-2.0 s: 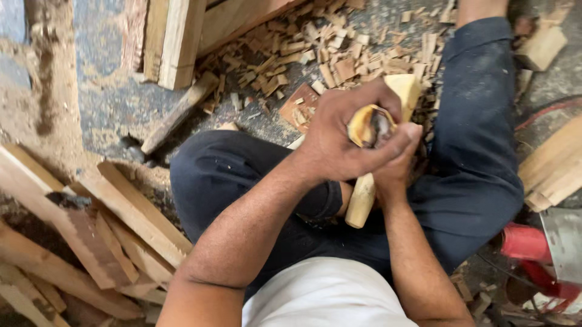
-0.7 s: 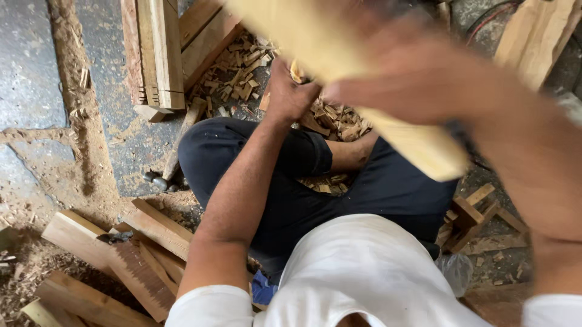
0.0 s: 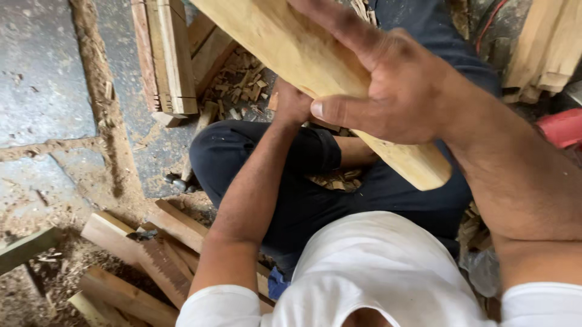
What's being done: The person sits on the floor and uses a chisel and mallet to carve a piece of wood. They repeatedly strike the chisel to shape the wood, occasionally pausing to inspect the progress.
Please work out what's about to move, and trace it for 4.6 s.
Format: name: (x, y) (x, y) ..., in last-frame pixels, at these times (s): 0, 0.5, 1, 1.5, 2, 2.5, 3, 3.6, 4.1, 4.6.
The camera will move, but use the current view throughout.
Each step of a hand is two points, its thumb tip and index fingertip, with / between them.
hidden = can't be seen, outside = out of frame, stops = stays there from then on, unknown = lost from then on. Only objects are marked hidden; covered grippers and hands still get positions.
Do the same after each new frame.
pale wooden mallet: (305, 59) (313, 77) (370, 133) (359, 134) stops
wood-handled chisel with teal neck: hidden hidden (295, 63) (297, 94) (391, 72) (375, 78) stops
left hand: (329, 81)/(317, 59) (334, 87)/(329, 65) (316, 44)/(304, 43) (295, 70)/(284, 49) (221, 192)/(215, 183) (271, 178)/(269, 167) (266, 154)/(263, 139) (266, 153)/(261, 135) (260, 155)/(253, 136) (256, 162)/(250, 145)
right hand: (323, 117)/(299, 27) (330, 124)/(317, 52) (360, 132)/(373, 102) (314, 119)/(318, 88) (372, 110)/(380, 83) (360, 117)/(366, 88) stops

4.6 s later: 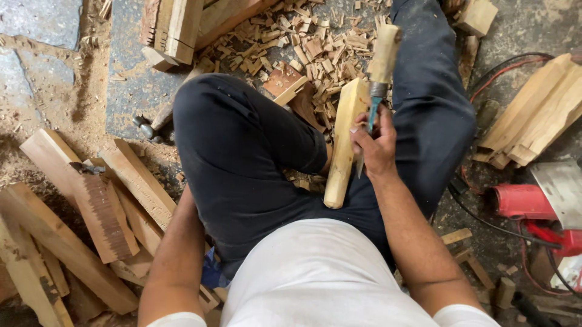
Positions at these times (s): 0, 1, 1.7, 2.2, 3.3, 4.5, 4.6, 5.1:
pale wooden mallet: (345, 141) (345, 140) (344, 155) (345, 135) (267, 7) (297, 22) (311, 37) (316, 40)
wood-handled chisel with teal neck: (378, 92) (245, 32) (258, 41) (269, 57) hidden hidden hidden hidden
left hand: (237, 138)/(237, 119) (272, 28)/(260, 19) (268, 42)/(256, 39) (274, 32)/(265, 39) (284, 51)/(264, 18) (300, 60)/(293, 37) (306, 61)/(298, 38) (317, 78)/(315, 58)
right hand: (353, 129)/(366, 103) (353, 111)/(368, 86) (340, 140)/(377, 112) (336, 131)/(355, 116) (327, 111)/(347, 45) (326, 99)/(314, 15) (326, 98)/(314, 19) (331, 115)/(342, 45)

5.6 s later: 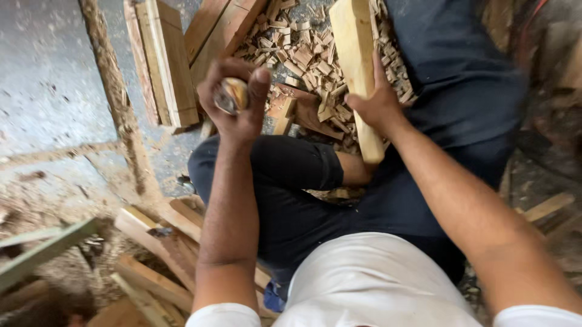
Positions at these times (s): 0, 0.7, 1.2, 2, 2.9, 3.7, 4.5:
pale wooden mallet: (359, 77) (278, 56) (242, 143) (296, 120) (263, 124) (352, 51) (355, 36)
wood-handled chisel with teal neck: (236, 96) hidden hidden hidden hidden (245, 86) (358, 1)
pale wooden workpiece: (284, 120) (284, 120) (284, 120) (284, 120) (284, 120) (284, 120) (294, 111)
left hand: (254, 75)/(240, 79) (277, 107)/(265, 110) (294, 110)/(283, 110) (289, 101)/(281, 102) (282, 85)/(278, 85) (219, 67)/(218, 76) (287, 120)/(276, 100)
right hand: (350, 101)/(377, 49) (323, 157)/(328, 83) (303, 157)/(235, 118) (321, 155)/(263, 115) (303, 167)/(281, 113) (338, 76)/(359, 21) (343, 50)/(352, 28)

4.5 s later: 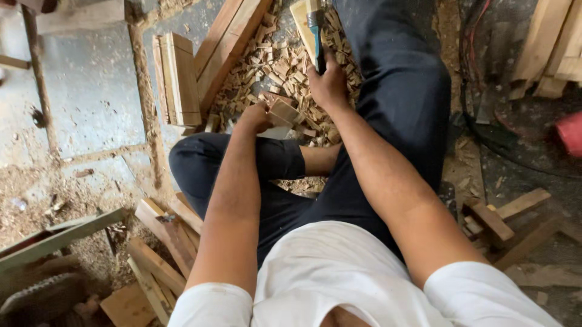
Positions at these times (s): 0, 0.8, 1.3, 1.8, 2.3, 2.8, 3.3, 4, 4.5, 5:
wood-handled chisel with teal neck: (316, 22) (317, 68) (312, 72) (312, 65) (292, 74) (292, 74) (284, 70) (301, 66) (282, 76) (273, 74)
pale wooden workpiece: (280, 118) (153, 132) (241, 119) (272, 115) (288, 112) (278, 116) (276, 117) (279, 122) (277, 123) (273, 112)
left hand: (276, 127)/(268, 110) (98, 222)/(60, 207) unknown
right hand: (307, 61)/(315, 44) (319, 91)/(329, 87) (317, 103)/(325, 94) (317, 88)/(319, 89) (303, 95)/(302, 91) (301, 99)/(301, 94) (297, 97)/(294, 89) (304, 98)/(304, 94) (294, 109)/(290, 100) (290, 102)/(280, 89)

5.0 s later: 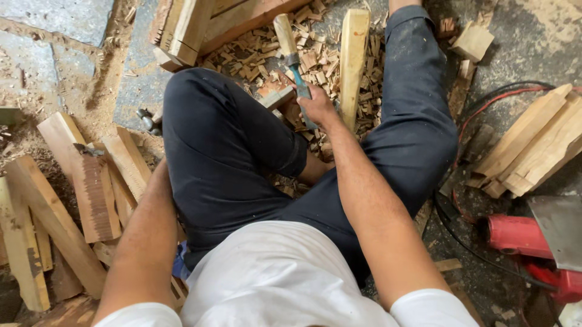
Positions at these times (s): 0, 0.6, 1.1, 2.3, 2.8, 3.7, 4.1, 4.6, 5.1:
pale wooden mallet: (352, 68) (352, 68) (352, 68) (358, 57) (356, 45) (356, 45) (356, 45) (361, 81) (493, 65)
wood-handled chisel with teal neck: (293, 61) (303, 64) (316, 35) (309, 60) (330, 40) (352, 21) (280, 53) (314, 68) (295, 62)
left hand: (217, 95)/(215, 88) (172, 116)/(167, 107) outside (324, 63)/(320, 52) (302, 91)/(297, 51) (283, 126)/(269, 102) (281, 10)/(277, 6) (329, 69)/(319, 65) (313, 65)/(306, 66)
right hand: (295, 97)/(291, 80) (302, 94)/(301, 82) (315, 84)/(303, 84) (341, 90)/(379, 57) (327, 89)/(343, 53) (329, 72)/(359, 41) (300, 101)/(316, 67) (347, 114)/(379, 86) (433, 41)/outside

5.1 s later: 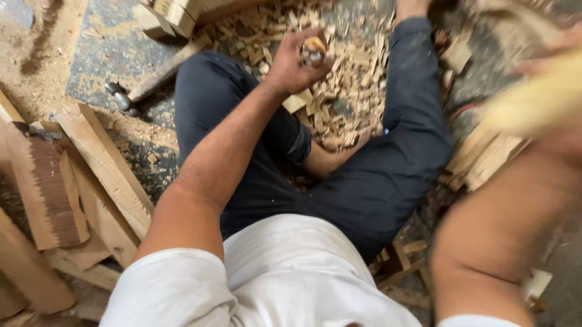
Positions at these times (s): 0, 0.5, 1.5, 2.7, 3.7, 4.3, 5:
pale wooden mallet: (541, 100) (390, 66) (538, 185) hidden (490, 113) (498, 135) (446, 159)
wood-handled chisel with teal neck: (312, 53) (293, 38) (329, 64) (356, 34) (363, 29) (356, 40) (319, 52)
left hand: (332, 60)/(323, 58) (320, 37)/(308, 31) (346, 75)/(335, 69) (364, 45)/(363, 30) (375, 41)/(367, 32) (367, 49)/(362, 37) (341, 51)/(330, 54)
right hand: (522, 77)/outside (372, 156)/(397, 112) (418, 170)/(453, 138) unknown

